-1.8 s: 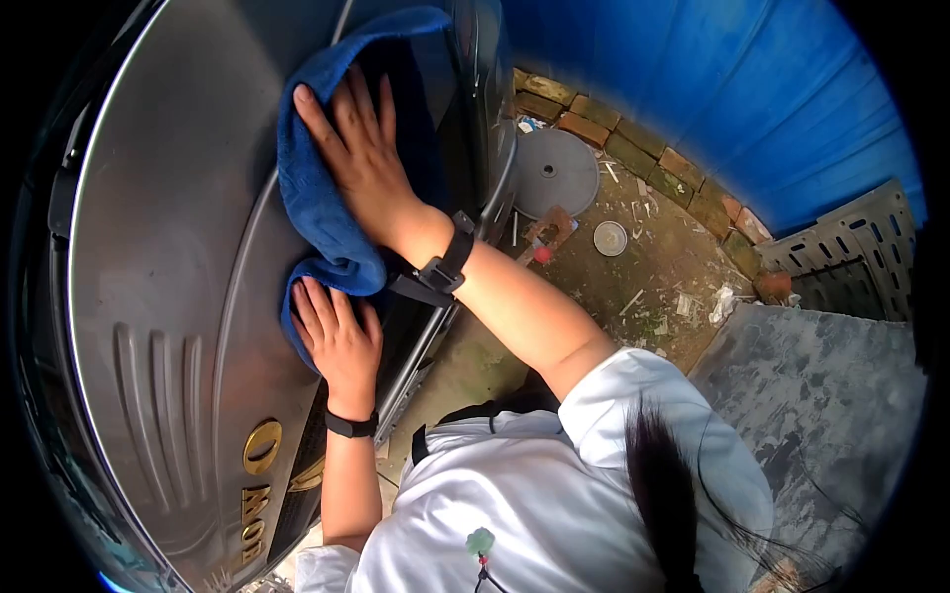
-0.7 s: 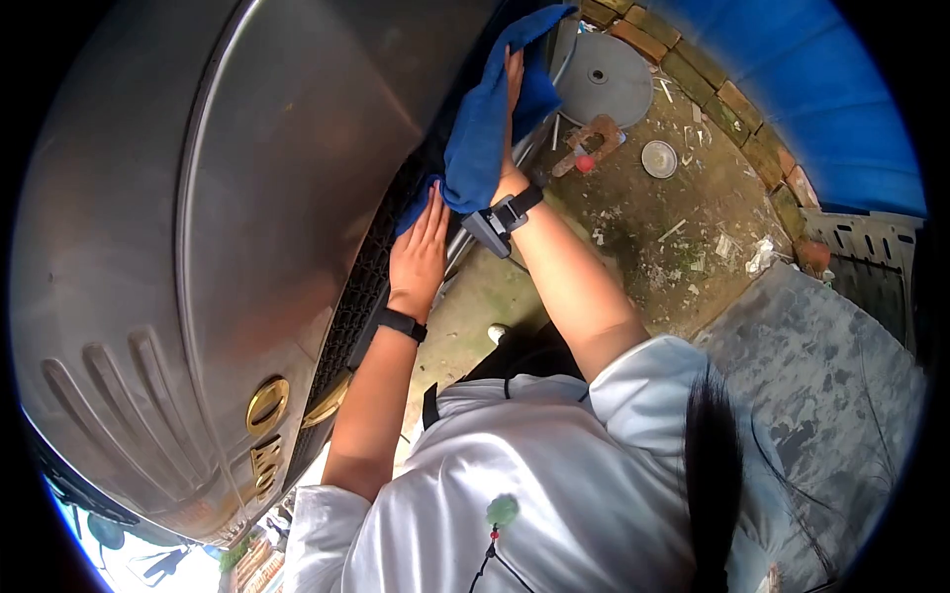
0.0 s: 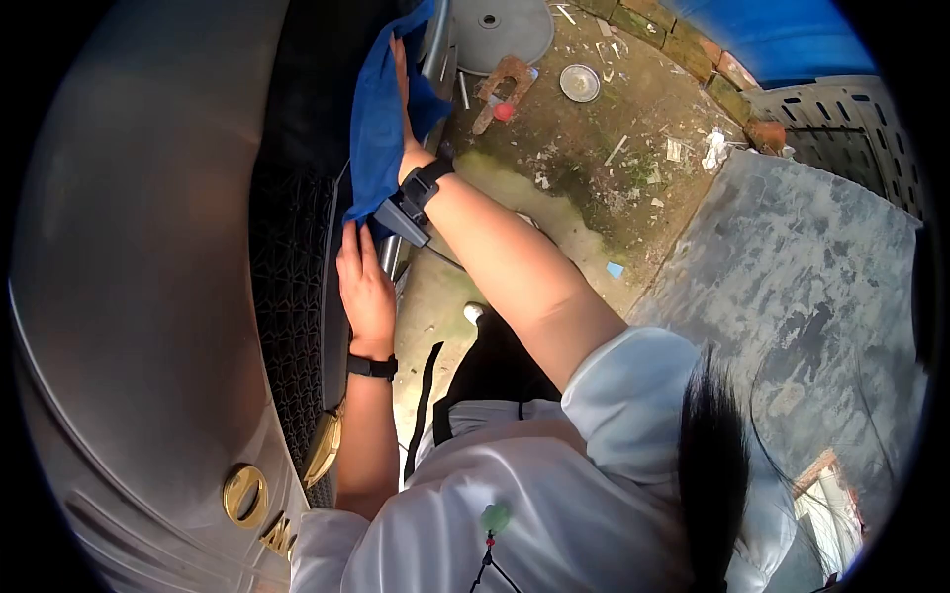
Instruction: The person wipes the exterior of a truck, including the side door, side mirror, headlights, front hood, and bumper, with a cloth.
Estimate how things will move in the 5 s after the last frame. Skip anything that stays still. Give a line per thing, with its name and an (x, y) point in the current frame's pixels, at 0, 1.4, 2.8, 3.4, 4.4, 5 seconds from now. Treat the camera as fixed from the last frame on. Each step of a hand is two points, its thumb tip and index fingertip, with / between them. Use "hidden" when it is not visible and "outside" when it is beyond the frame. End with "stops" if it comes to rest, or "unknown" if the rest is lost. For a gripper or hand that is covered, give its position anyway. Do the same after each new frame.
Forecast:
blue cleaning cloth: (377, 126) (346, 428) (319, 440) (323, 439) (339, 444) (346, 439)
left hand: (370, 264)/(359, 227) (365, 473)/(351, 463) (341, 442)/(320, 446) (339, 453)/(317, 454) (343, 476)/(329, 471) (339, 458)/(323, 461)
right hand: (356, 90)/(389, 41) (334, 419)/(330, 398) (341, 471)/(317, 459) (342, 477)/(323, 459) (321, 438)/(330, 418) (324, 438)/(330, 412)

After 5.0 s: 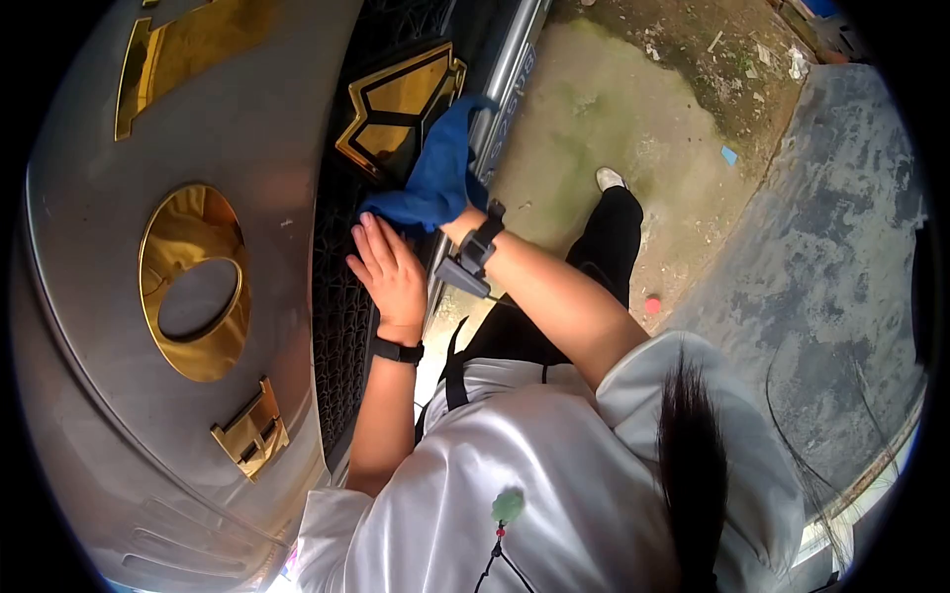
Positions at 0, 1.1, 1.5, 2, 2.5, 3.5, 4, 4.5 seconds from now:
blue cleaning cloth: (436, 175) (455, 114) (385, 291) (385, 291) (374, 345) (463, 156) (519, 62) (454, 228)
left hand: (405, 238)/(375, 219) (439, 221)/(440, 201) (389, 378)/(390, 375) (400, 377)/(378, 367) (401, 402)/(381, 399) unknown
right hand: (395, 165)/(426, 107) (438, 91)/(454, 47) (390, 294)/(386, 262) (383, 271)/(389, 234) (380, 367)/(370, 340) unknown

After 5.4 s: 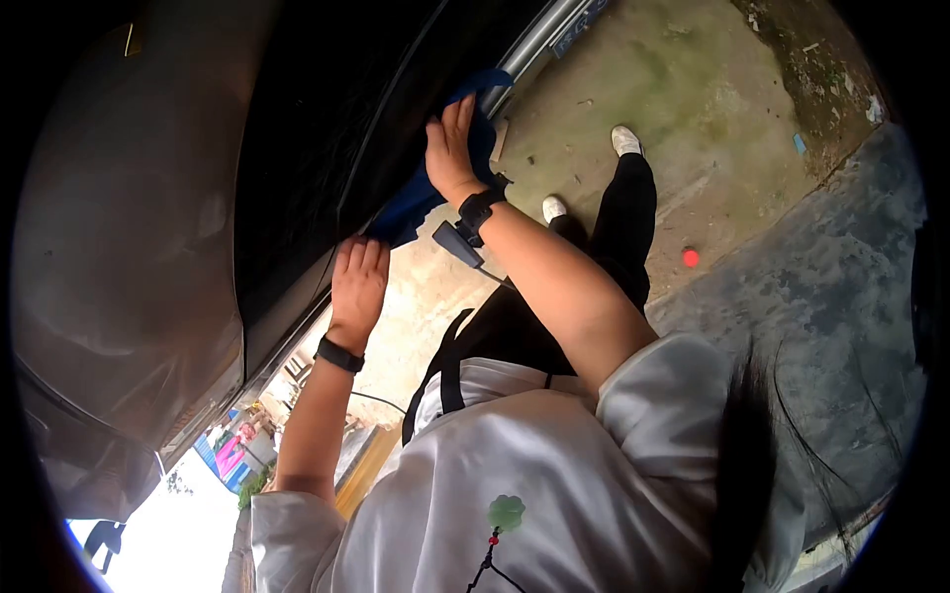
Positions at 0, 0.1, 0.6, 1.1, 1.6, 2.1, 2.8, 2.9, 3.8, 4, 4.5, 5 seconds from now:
blue cleaning cloth: (419, 190) (401, 220) (359, 234) (380, 246) (462, 197) (508, 125) (595, 2) outside outside outside hidden hidden
left hand: (376, 265)/(379, 243) (367, 285)/(367, 267) (329, 323)/(329, 309) (336, 296)/(340, 286) (404, 290)/(407, 287) (469, 175)/(474, 162) (593, 33)/outside (600, 26)/outside outside outside unknown
right hand: (432, 118)/(450, 95) (399, 174)/(424, 133) (356, 211)/(358, 166) (402, 258)/(390, 242) (429, 208)/(429, 187) (479, 153)/(460, 138) (612, 5)/outside outside outside outside unknown

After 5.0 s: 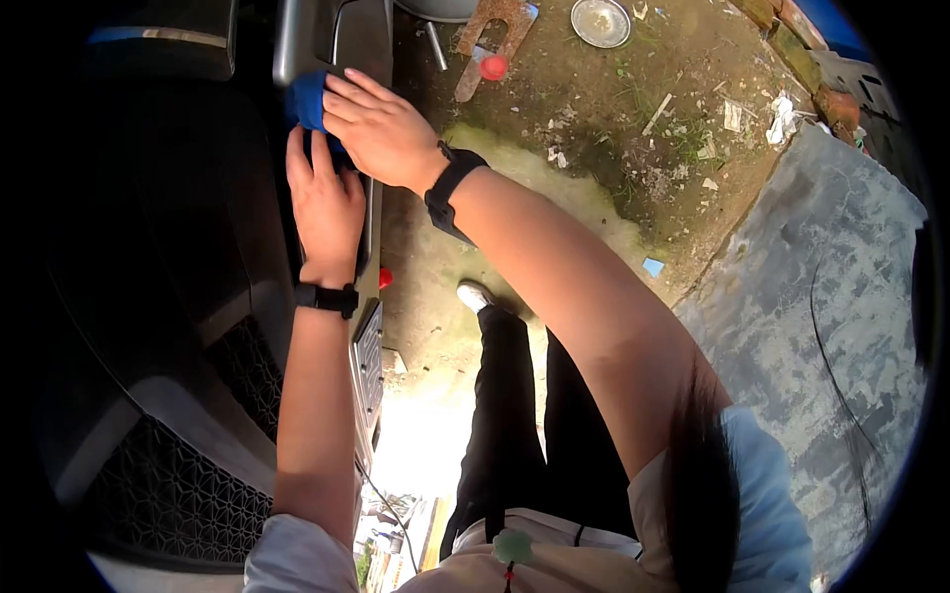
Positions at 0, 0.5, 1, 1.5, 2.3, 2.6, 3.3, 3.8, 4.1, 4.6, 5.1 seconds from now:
blue cleaning cloth: (310, 107) (380, 197) (326, 101) (348, 66) (319, 97) (371, 99) (372, 159) (358, 163) (352, 271) (361, 214) (364, 310)
left hand: (341, 168)/(317, 128) (360, 264)/(338, 226) (344, 273)/(317, 226) (384, 289)/(356, 251) (396, 294)/(379, 262) (398, 239)/(378, 207) (387, 293)/(366, 270) (385, 308)/(347, 276) (390, 344)/(340, 321) (370, 309)/(318, 293) (384, 376)/(344, 371)
right hand: (343, 129)/(320, 109) (400, 131)/(400, 129) (286, 51)/(290, 10) (307, 86)/(327, 41) (296, 88)/(314, 46) (370, 29)/(373, 21) (368, 144)/(353, 141) (357, 125)/(375, 112) (329, 279)/(328, 273) (378, 151)/(382, 143) (376, 273)/(363, 278)

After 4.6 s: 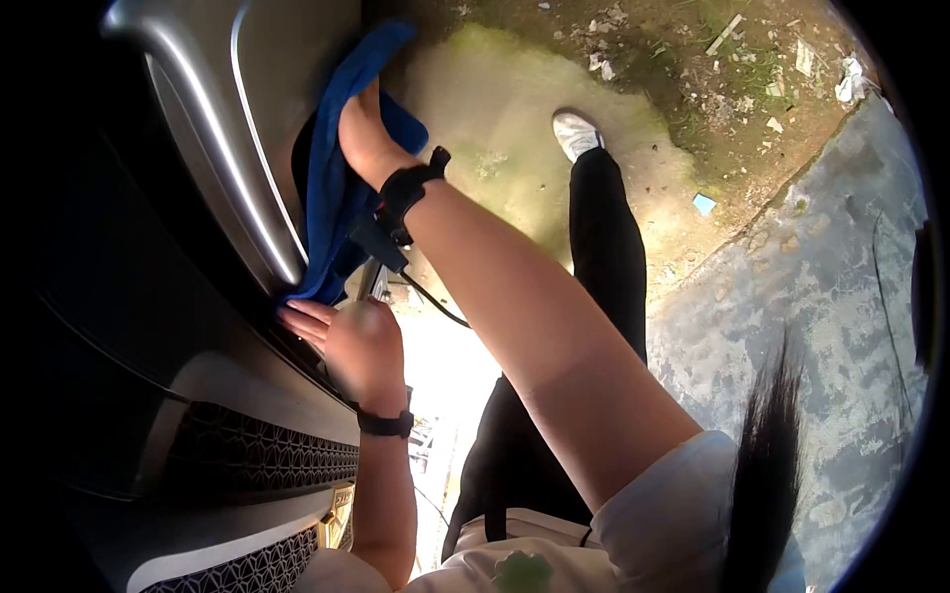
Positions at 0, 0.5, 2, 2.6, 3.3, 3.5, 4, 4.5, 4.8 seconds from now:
blue cleaning cloth: (332, 170) (363, 279) (366, 347) (359, 335) (382, 367) (383, 371) (386, 353) (388, 340) (385, 341)
left hand: (367, 299)/(290, 300) (397, 359)/(348, 361) (400, 379)/(368, 385) (399, 379)/(368, 380) (401, 386)/(371, 387) (399, 392)/(374, 391) (405, 382)/(377, 382) (394, 378)/(373, 374) (391, 379)/(369, 377)
right hand: (346, 72)/(357, 59) (373, 228)/(359, 231) (346, 323)/(353, 288) (356, 318)/(367, 289) (356, 357)/(370, 314) (357, 358)/(373, 310) (377, 380)/(381, 343) (386, 345)/(383, 325) (387, 334)/(379, 310)

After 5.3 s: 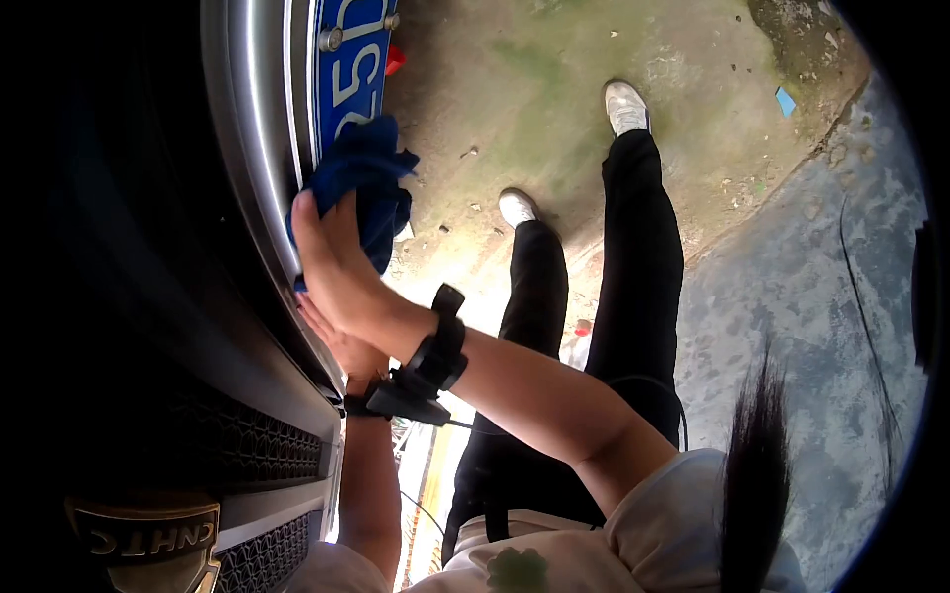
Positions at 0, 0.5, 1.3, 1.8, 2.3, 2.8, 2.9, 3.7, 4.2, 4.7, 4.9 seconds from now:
blue cleaning cloth: (364, 181) (362, 236) (363, 256) (369, 419) (407, 512) (400, 507) (397, 518) (324, 553) (337, 541) (334, 527) (331, 542)
left hand: (369, 298)/(321, 281) (364, 323)/(320, 314) (371, 349)/(334, 337) (376, 412)/(355, 383) (386, 492)/(359, 481) (411, 495)/(401, 487) (403, 499)/(394, 492) (328, 540)/(325, 551) (344, 519)/(343, 526) (333, 516)/(337, 514) (329, 531)/(332, 532)
right hand: (303, 193)/(339, 154) (336, 245)/(342, 219) (362, 236)/(346, 230) (377, 460)/(353, 451) (400, 544)/(407, 527) (393, 527)/(396, 524) (385, 542)/(391, 539) (326, 553)/(320, 557) (337, 541)/(330, 546) (344, 526)/(331, 528) (340, 541)/(330, 542)

